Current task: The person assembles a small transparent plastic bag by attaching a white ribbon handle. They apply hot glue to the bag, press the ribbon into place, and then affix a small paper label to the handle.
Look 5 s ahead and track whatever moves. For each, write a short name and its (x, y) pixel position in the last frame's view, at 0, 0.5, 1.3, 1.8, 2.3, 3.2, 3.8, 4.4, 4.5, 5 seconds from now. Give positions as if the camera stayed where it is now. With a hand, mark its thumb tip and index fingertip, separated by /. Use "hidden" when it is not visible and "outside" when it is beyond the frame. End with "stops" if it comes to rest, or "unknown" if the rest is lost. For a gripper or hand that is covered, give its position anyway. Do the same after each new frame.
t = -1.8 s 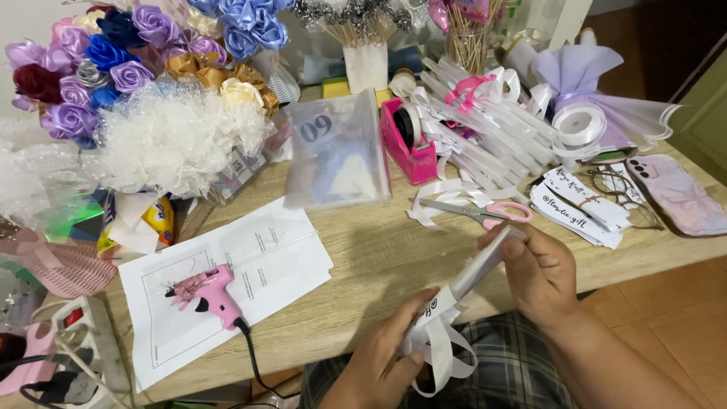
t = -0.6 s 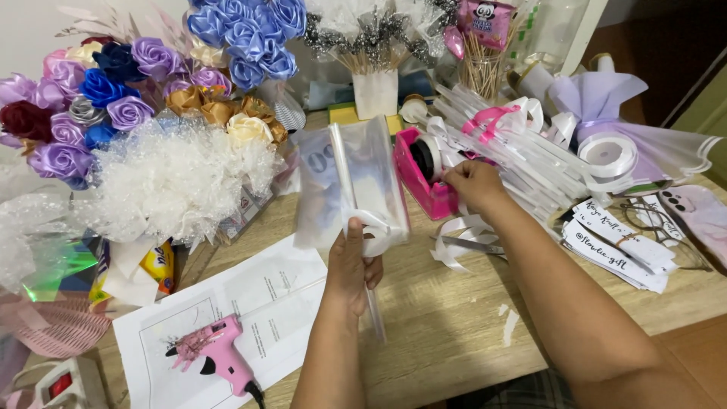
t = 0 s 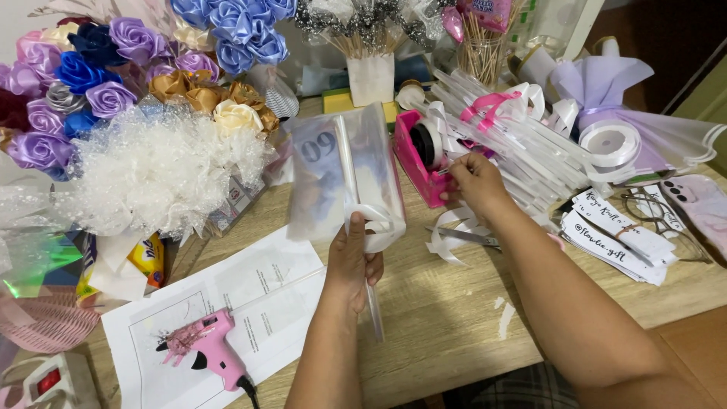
rolled clear plastic bag with white ribbon handle and label: (359, 225) (361, 225) (366, 222) (369, 223) (381, 233) (410, 260) (411, 259) (421, 251) (433, 238) (484, 185)
left hand: (355, 212)/(376, 228) (357, 212)/(377, 228) (374, 226)/(378, 228) (378, 244)/(357, 230) (390, 247)/(366, 230) (412, 270)/(420, 293) (415, 260)/(439, 276) (406, 250)/(443, 271) (407, 250)/(439, 296) (437, 282)/(451, 272)
right hand: (450, 167)/(447, 171) (446, 174)/(447, 180) (444, 165)/(442, 171) (431, 209)/(426, 203) (422, 209)/(420, 205) (421, 216)/(435, 190) (431, 217)/(412, 211) (439, 206)/(425, 206) (456, 184)/(442, 183) (520, 137)/(500, 138)

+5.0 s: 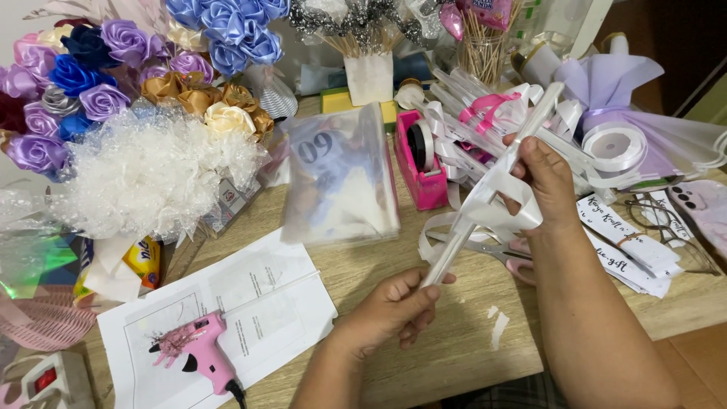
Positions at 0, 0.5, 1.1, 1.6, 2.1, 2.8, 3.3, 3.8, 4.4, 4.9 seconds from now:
rolled clear plastic bag with white ribbon handle and label: (488, 191) (445, 170) (363, 153) (368, 151) (372, 152) stops
left hand: (437, 292)/(453, 281) (424, 279)/(435, 273) (390, 246)/(399, 233) (391, 249)/(402, 235) (394, 250)/(404, 236) (393, 248)/(403, 236) (392, 249)/(404, 234) (397, 253)/(408, 238) (396, 252)/(407, 237) (394, 247)/(406, 234)
right hand: (528, 140)/(506, 141) (520, 137)/(486, 134) (426, 191)/(453, 158) (445, 166)/(464, 155) (469, 159)/(464, 144) (435, 191)/(467, 163) (435, 180)/(456, 167) (453, 163)/(454, 169) (452, 162)/(450, 168) (446, 172)/(447, 177)

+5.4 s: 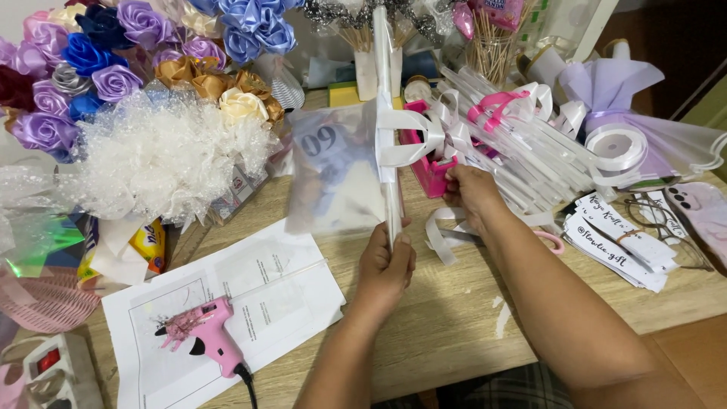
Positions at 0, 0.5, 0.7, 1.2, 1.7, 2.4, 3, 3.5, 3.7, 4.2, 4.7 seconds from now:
rolled clear plastic bag with white ribbon handle and label: (387, 136) (382, 141) (387, 140) (404, 140) (408, 142) (410, 143) (392, 144) (408, 159) (389, 164) (381, 154) (543, 42)
pink tape dispenser: (429, 151) (430, 147) (445, 144) stops
left hand: (402, 238)/(411, 223) (399, 239)/(407, 224) (402, 240)/(407, 225) (405, 241)/(408, 233) (410, 242)/(412, 241) (412, 243)/(414, 244) (408, 239)/(414, 241) (428, 273)/(429, 279) (436, 282)/(438, 290) (435, 268)/(431, 278) (380, 216)/(374, 202)
right hand: (446, 171)/(447, 176) (433, 177)/(434, 188) (427, 210)/(429, 218) (410, 226)/(415, 232) (408, 232)/(414, 235) (411, 234)/(415, 234) (407, 230)/(405, 210) (418, 249)/(412, 244) (413, 257)/(406, 251) (408, 249)/(391, 238) (539, 121)/(547, 96)

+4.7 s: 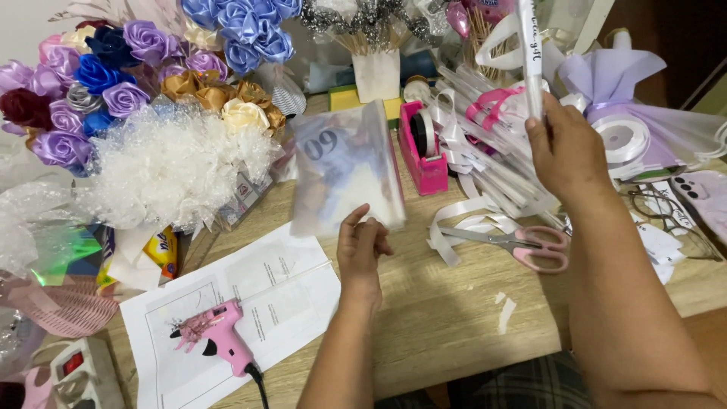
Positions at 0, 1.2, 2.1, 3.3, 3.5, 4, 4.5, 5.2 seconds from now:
flat clear plastic bag: hidden (357, 169) (356, 170) (387, 167) (444, 157) (511, 212) (420, 322) (432, 320)
left hand: (373, 222)/(367, 209) (325, 227)/(340, 240) (325, 220)/(339, 231) (341, 216)/(351, 217) (341, 214)/(349, 213) (340, 206)/(317, 214) (343, 235)/(339, 211) (355, 314)/(308, 254)
right hand: (531, 121)/(539, 95) (404, 221)/(396, 214) (403, 184)/(399, 175) (424, 79)/(423, 52) (482, 62)/(491, 34) (670, 309)/(630, 271) outside (522, 320)/(503, 281)

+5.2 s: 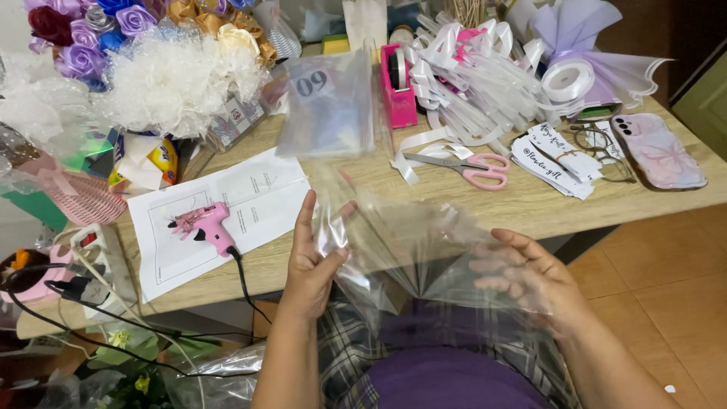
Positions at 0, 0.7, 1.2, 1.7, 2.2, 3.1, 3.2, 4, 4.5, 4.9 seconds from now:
flat clear plastic bag: (420, 261) (402, 283) (421, 294) (421, 311) (423, 314) (424, 319) (423, 319) (424, 315) (424, 302) (423, 302)
left hand: (349, 251)/(309, 194) (306, 291)/(282, 246) (322, 294)/(319, 288) (331, 299)/(328, 301) (333, 299)/(338, 298) (336, 299)/(336, 294) (335, 298)/(336, 295) (336, 299)/(334, 294) (338, 286)/(313, 260) (332, 282)/(300, 257)
right hand: (507, 273)/(493, 238) (523, 260)/(529, 212) (523, 252)/(521, 239) (521, 257)/(529, 259) (520, 264)/(525, 255) (512, 267)/(517, 256) (511, 266)/(516, 256) (509, 267)/(516, 246) (485, 243)/(496, 215) (477, 234)/(489, 200)

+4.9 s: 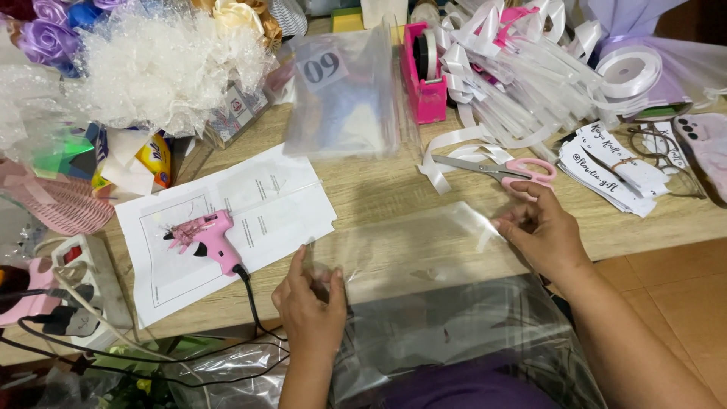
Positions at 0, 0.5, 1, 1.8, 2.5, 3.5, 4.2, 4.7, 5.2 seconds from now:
pink hot glue gun: (211, 237) (211, 237) (211, 237) (211, 237) (211, 237) (167, 245) (313, 228) (396, 220) (420, 221)
left hand: (339, 275)/(304, 248) (337, 276)/(308, 251) (339, 277)/(312, 253) (374, 293)/(362, 263) (321, 279)/(312, 253) (210, 263)/(191, 265) (346, 272)/(329, 252) (404, 267)/(391, 243) (416, 266)/(397, 246)
right hand: (495, 225)/(510, 188) (492, 232)/(500, 199) (478, 266)/(473, 241) (485, 265)/(479, 238) (485, 263)/(480, 237) (486, 257)/(479, 234) (482, 259)/(475, 233) (465, 269)/(455, 240) (411, 245)/(408, 254)

